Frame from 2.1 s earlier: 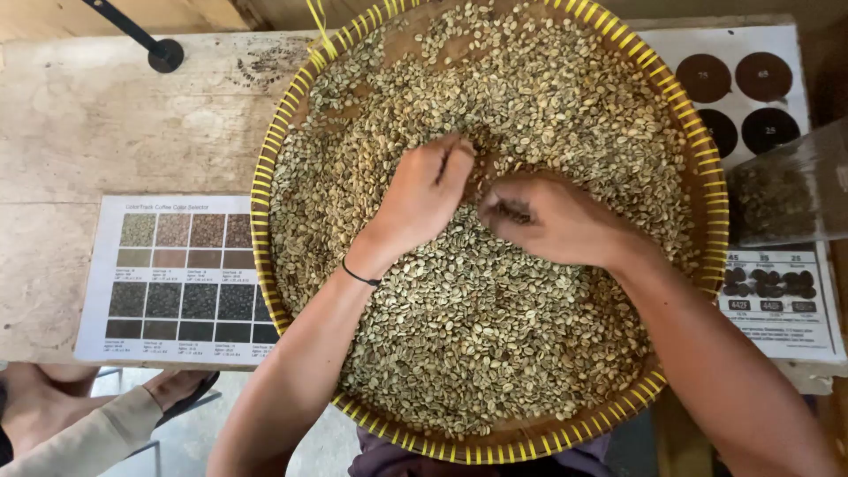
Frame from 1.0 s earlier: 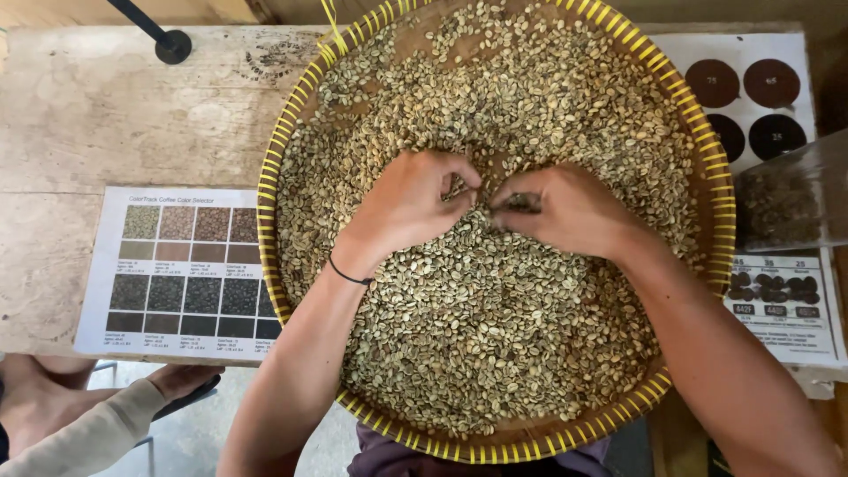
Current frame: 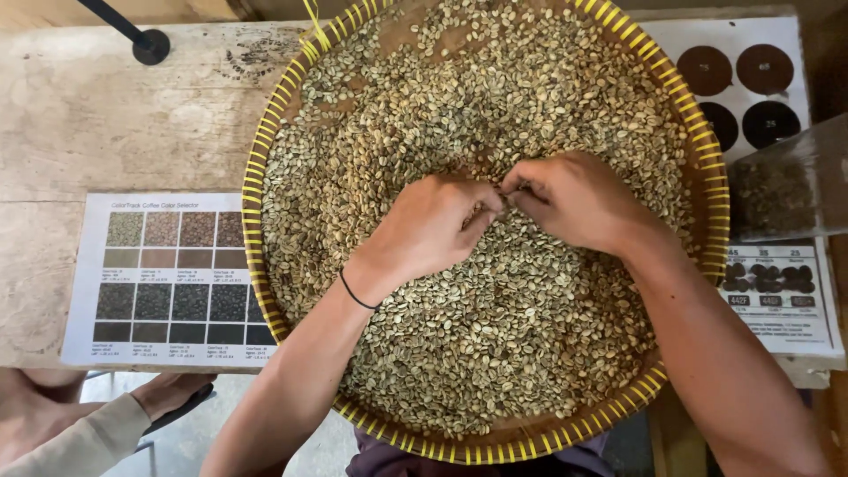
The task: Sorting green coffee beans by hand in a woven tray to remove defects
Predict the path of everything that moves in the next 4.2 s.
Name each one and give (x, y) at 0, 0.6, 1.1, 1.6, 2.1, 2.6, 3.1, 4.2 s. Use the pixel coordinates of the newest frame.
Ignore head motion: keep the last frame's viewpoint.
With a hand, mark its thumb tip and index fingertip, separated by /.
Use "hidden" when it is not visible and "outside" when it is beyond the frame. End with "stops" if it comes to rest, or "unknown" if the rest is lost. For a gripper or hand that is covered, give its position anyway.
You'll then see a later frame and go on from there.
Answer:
left hand: (490, 216)/(496, 212) (480, 206)/(488, 208) (485, 214)/(488, 212) (528, 242)/(536, 233) (518, 238)/(520, 235) (488, 157)/(497, 181) (514, 198)/(527, 199) (526, 243)/(525, 241)
right hand: (523, 201)/(512, 198) (523, 246)/(515, 227) (546, 198)/(537, 186) (561, 208)/(549, 196) (553, 208)/(548, 201) (543, 201)/(532, 189) (562, 234)/(556, 221) (570, 199)/(548, 213)

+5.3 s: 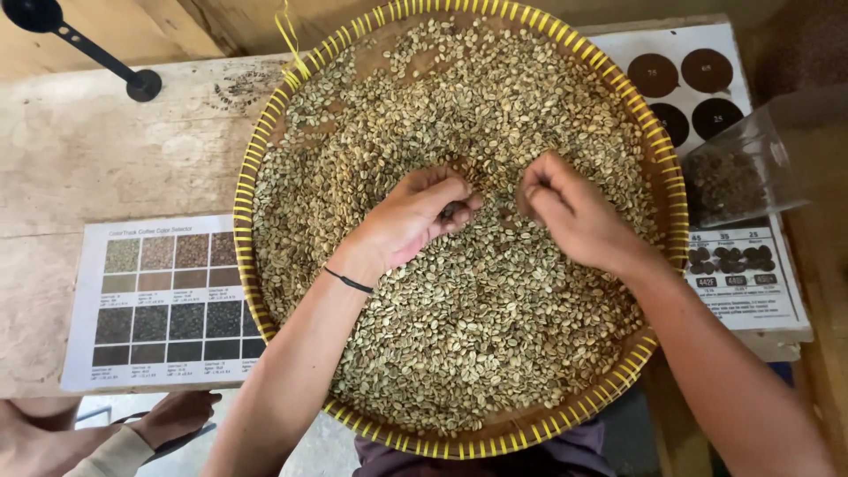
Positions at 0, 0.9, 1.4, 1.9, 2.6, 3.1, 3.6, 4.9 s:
handful of dark defective coffee beans: (452, 209) hidden hidden hidden hidden hidden (479, 225) (681, 223)
left hand: (470, 188)/(474, 194) (442, 173)/(463, 179) (465, 220)/(469, 214) (440, 191)/(452, 187) (455, 223)/(461, 220) (461, 198)/(458, 199) (481, 186)/(509, 201) (603, 245)/(597, 171)
right hand: (534, 199)/(524, 201) (505, 223)/(501, 221) (506, 234)/(505, 225) (544, 194)/(526, 184) (513, 237)/(509, 229) (525, 229)/(514, 222) (524, 203)/(501, 215) (680, 168)/(691, 230)

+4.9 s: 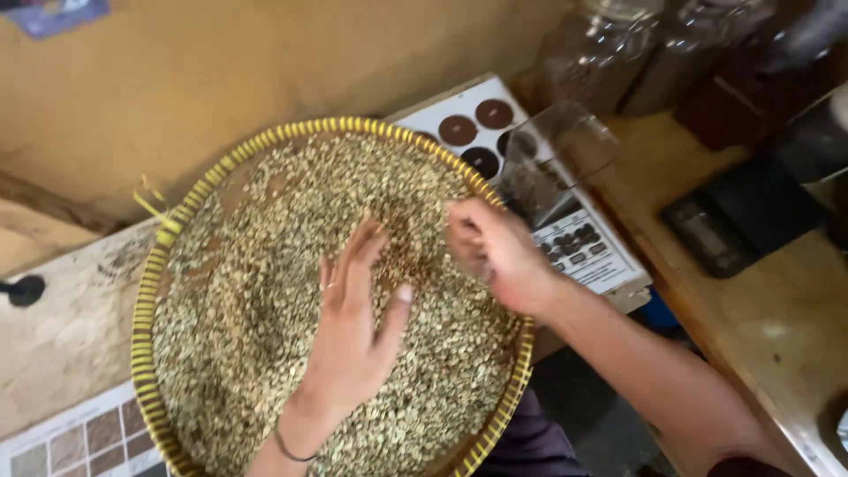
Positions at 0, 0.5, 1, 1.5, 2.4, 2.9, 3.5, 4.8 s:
left hand: (406, 286)/(387, 232) (385, 307)/(385, 272) (376, 309)/(386, 294) (370, 316)/(371, 307) (396, 318)/(401, 301) (409, 327)/(412, 302) (275, 271)/(236, 254) (309, 284)/(319, 274)
right hand: (452, 206)/(480, 246) (547, 156)/(530, 149) (436, 264)/(404, 276) (397, 299)/(400, 296) (452, 219)/(449, 191) (585, 128)/(566, 113) (332, 294)/(346, 234) (402, 256)/(401, 248)

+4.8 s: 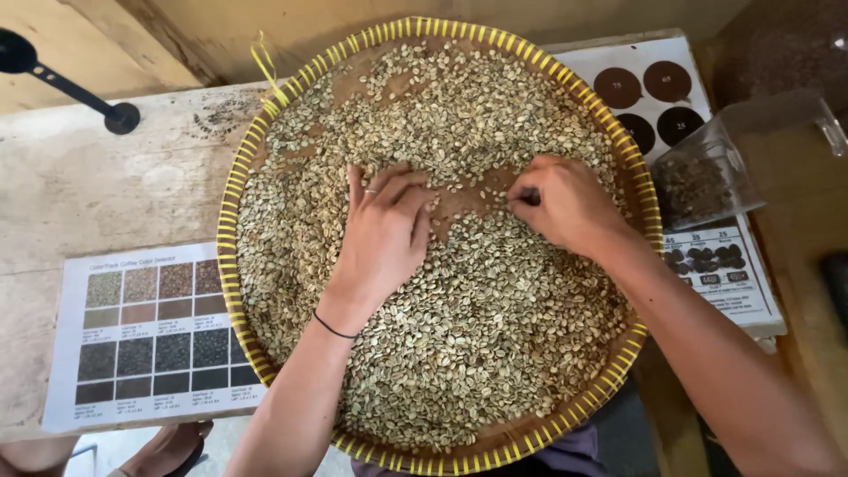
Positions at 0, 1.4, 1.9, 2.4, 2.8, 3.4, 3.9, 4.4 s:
left hand: (424, 210)/(433, 203) (437, 232)/(439, 229) (445, 242)/(444, 243) (434, 189)/(446, 178) (431, 184)/(449, 199) (451, 207)/(461, 222) (448, 187)/(467, 198) (413, 162)/(446, 188)
right hand: (515, 211)/(515, 202) (464, 236)/(463, 233) (481, 210)/(479, 210) (467, 201)/(463, 204) (478, 181)/(459, 182) (509, 224)/(502, 220) (496, 208)/(492, 212) (463, 234)/(459, 227)

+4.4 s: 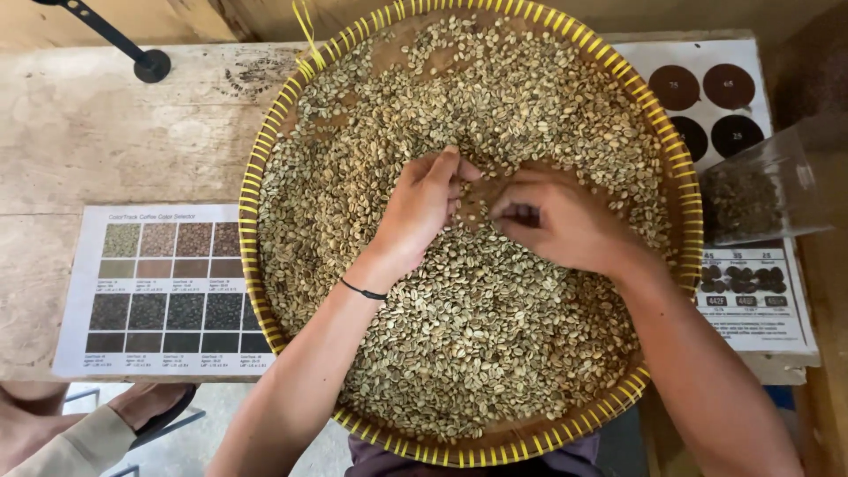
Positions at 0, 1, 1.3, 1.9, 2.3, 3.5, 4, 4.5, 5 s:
handful of dark defective coffee beans: hidden hidden hidden (501, 228) (510, 213) hidden hidden hidden hidden
left hand: (456, 146)/(485, 178) (459, 210)/(468, 216) (458, 214)/(463, 215) (465, 189)/(466, 187) (476, 172)/(499, 198) (450, 170)/(471, 176) (465, 186)/(480, 188) (468, 185)/(483, 185) (440, 164)/(455, 160)
right hand: (497, 227)/(492, 220) (491, 236)/(490, 234) (489, 254)/(491, 246) (483, 248)/(483, 240) (483, 217)/(477, 206) (541, 172)/(529, 161) (557, 157)/(559, 152) (599, 141)/(606, 128) (550, 193)/(539, 187)

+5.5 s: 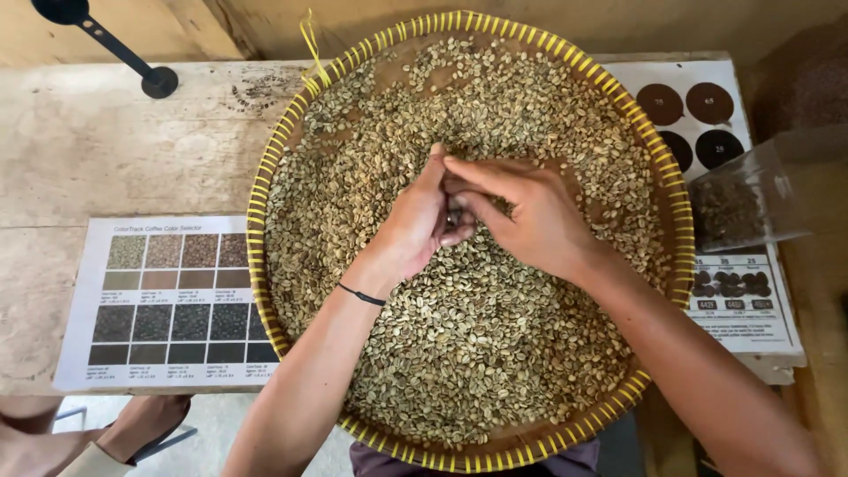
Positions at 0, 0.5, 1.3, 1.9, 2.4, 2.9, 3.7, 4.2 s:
handful of dark defective coffee beans: (454, 219) (484, 218) (503, 243) (498, 235) hidden hidden hidden hidden
left hand: (443, 150)/(484, 194) (419, 148)/(444, 179) (445, 174)/(459, 217) (438, 172)/(451, 214) (406, 157)/(430, 193) (404, 164)/(426, 196) (449, 238)/(456, 230) (450, 236)/(454, 239)
right hand: (473, 196)/(448, 159) (467, 227)/(455, 219) (471, 268)/(471, 258) (463, 252)/(469, 248) (474, 275)/(444, 279) (521, 184)/(502, 153) (472, 239)/(471, 228) (485, 220)/(482, 211)

